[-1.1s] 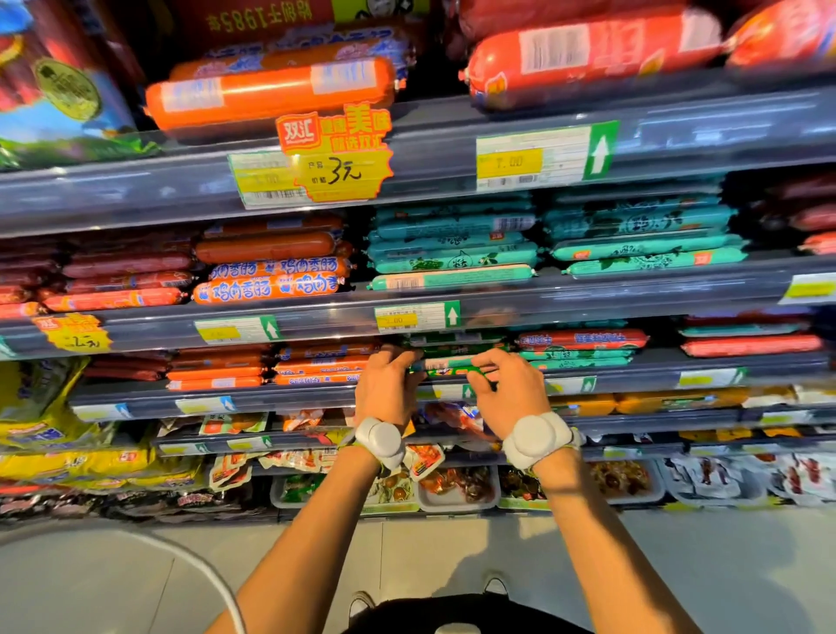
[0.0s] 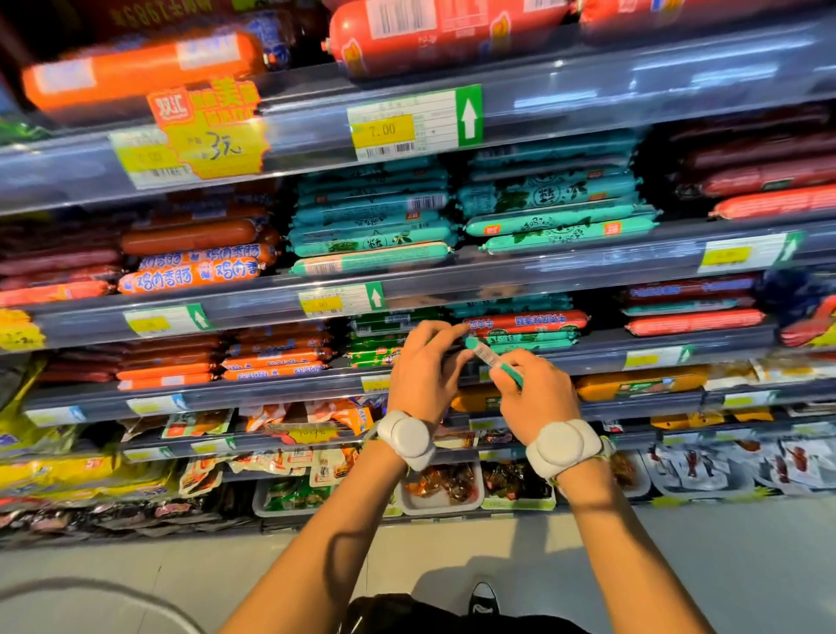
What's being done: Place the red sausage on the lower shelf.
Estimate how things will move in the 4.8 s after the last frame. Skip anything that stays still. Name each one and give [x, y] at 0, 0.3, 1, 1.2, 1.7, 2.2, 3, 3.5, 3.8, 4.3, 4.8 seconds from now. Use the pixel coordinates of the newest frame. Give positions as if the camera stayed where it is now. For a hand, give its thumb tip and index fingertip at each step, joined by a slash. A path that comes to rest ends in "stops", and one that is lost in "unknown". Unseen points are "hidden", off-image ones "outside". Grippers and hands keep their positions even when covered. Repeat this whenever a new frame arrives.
red sausage with blue lettering: [525, 322] [525, 322] [509, 310] [475, 316] [426, 329] [428, 337] [556, 359] [665, 341] [712, 349] [717, 351] [670, 350]
thin teal sausage: [495, 362] [528, 353] [533, 355] [532, 356] [511, 319] [510, 315] hidden hidden hidden hidden hidden
thin teal sausage: [681, 307] [681, 307] [681, 307] [681, 307] [681, 307] [681, 307] [681, 307] [681, 307] [681, 307] [661, 304] [537, 327]
left hand: [466, 350]/[463, 326] [491, 338]/[483, 312] [462, 327]/[461, 303] [426, 339]/[424, 316] [380, 364]/[381, 337] [377, 372]/[381, 340] [503, 373]/[516, 346] [642, 336]/[624, 304] [655, 314]/[632, 286] [628, 311]/[637, 288] [499, 329]/[503, 322]
right hand: [500, 368]/[500, 367] [526, 365]/[529, 375] [532, 368]/[534, 368] [536, 366]/[530, 358] [528, 326]/[532, 324] [516, 326]/[522, 338] [553, 378]/[552, 342] [706, 361]/[714, 341] [760, 368]/[775, 358] [760, 369]/[771, 361] [714, 370]/[717, 356]

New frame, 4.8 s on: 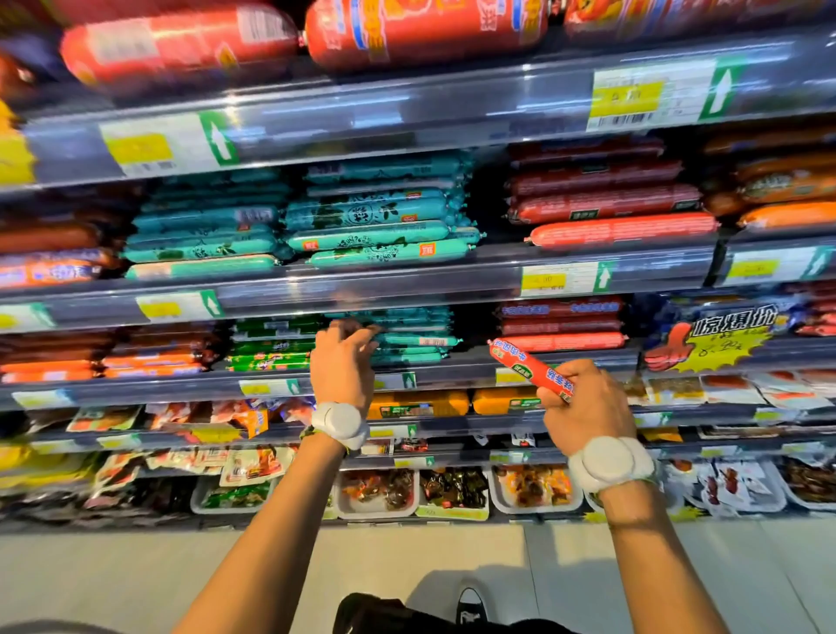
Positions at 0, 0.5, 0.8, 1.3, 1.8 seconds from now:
red sausage with blue lettering: [532, 369] [520, 367] [535, 344] [548, 319] [545, 323]
left hand: [364, 341]/[371, 333] [355, 344]/[352, 331] [360, 351]/[354, 337] [375, 354]/[375, 338] [378, 359]/[376, 337]
right hand: [552, 391]/[557, 377] [539, 388]/[547, 375] [561, 362]/[559, 337] [570, 330]/[587, 350] [562, 333]/[578, 343]

